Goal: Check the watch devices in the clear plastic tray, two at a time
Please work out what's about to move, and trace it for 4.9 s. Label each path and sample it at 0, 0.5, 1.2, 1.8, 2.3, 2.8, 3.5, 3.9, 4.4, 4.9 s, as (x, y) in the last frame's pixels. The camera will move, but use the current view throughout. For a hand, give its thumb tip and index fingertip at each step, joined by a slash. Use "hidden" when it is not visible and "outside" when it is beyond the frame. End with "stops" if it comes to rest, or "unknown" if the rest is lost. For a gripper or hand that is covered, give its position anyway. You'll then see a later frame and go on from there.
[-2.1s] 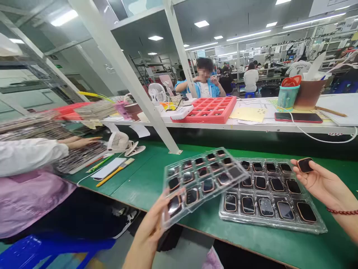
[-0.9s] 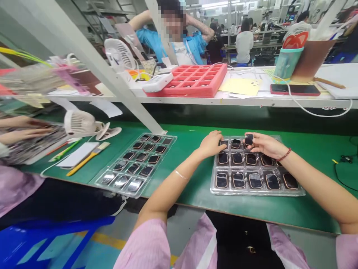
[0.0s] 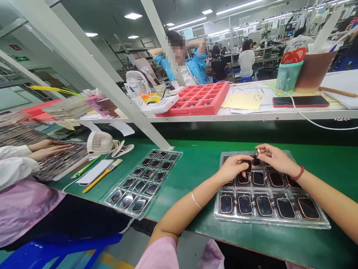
rose-gold smartwatch body: (258, 152) (262, 162) (264, 161) (264, 164) (265, 165) (264, 166) (265, 164) (263, 166) (266, 166) (264, 164)
right hand: (256, 157)/(255, 152) (264, 165)/(256, 160) (262, 165)/(256, 158) (261, 167)/(256, 163) (261, 167)/(256, 164) (261, 168)/(257, 164) (263, 172)/(257, 163) (263, 171)/(255, 163) (262, 164)/(258, 163) (261, 167)/(256, 164)

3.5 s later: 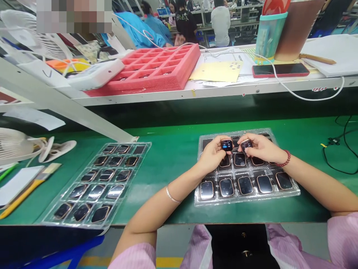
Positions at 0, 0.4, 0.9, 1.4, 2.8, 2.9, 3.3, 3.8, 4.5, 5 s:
left hand: (227, 153)/(231, 141) (233, 150)/(233, 140) (230, 146)/(232, 139) (230, 149)/(233, 142) (231, 150)/(231, 140) (230, 150)/(231, 141) (231, 150)/(231, 141) (230, 153)/(231, 139) (227, 153)/(230, 137) (231, 152)/(231, 138)
right hand: (245, 153)/(238, 145) (244, 152)/(236, 145) (243, 145)/(239, 145) (242, 149)/(238, 145) (245, 151)/(235, 144) stops

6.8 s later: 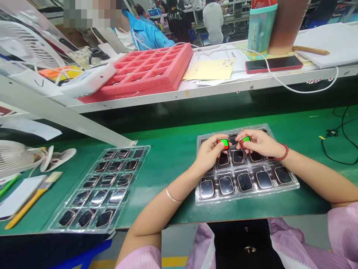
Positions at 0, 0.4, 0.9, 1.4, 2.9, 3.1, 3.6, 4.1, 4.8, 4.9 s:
rose-gold smartwatch body: (245, 142) (243, 140) (246, 141) (249, 140) (241, 139) (241, 140) (243, 127) (243, 136) (246, 140) (246, 139)
rose-gold smartwatch body: (223, 143) (223, 143) (225, 143) (225, 144) (221, 142) (221, 141) (217, 130) (225, 141) stops
left hand: (228, 143)/(227, 137) (229, 148)/(228, 138) (230, 148)/(230, 137) (226, 141)/(229, 138) (228, 148)/(227, 136) (228, 149)/(226, 134) (216, 128)/(222, 129) (232, 150)/(228, 132) (231, 148)/(231, 137) (230, 148)/(231, 136)
right hand: (241, 147)/(236, 141) (243, 149)/(235, 139) (241, 149)/(238, 143) (241, 144)/(240, 142) (243, 147)/(233, 137) (243, 148)/(233, 137) (245, 126)/(236, 130) (243, 146)/(236, 130) (242, 148)/(237, 140) (242, 148)/(237, 141)

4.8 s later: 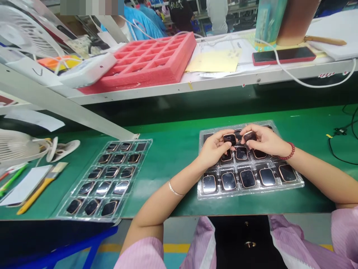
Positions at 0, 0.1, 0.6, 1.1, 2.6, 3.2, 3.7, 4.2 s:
rose-gold smartwatch body: (250, 137) (250, 135) (247, 138) (250, 136) (293, 190) (251, 136) (264, 144) (278, 152)
rose-gold smartwatch body: (229, 140) (229, 138) (229, 140) (228, 140) (237, 143) (224, 139) (220, 140) (218, 166)
left hand: (234, 144)/(235, 133) (234, 144)/(234, 132) (235, 146)/(233, 134) (233, 144)/(233, 133) (239, 149)/(239, 136) (233, 143)/(229, 134) (219, 157)/(227, 132) (226, 173)/(235, 146)
right hand: (246, 145)/(241, 137) (246, 145)/(241, 137) (247, 145)/(238, 137) (246, 143)/(240, 137) (332, 216)/(262, 184) (248, 141)/(242, 130) (271, 160)/(253, 135) (265, 162)/(248, 137)

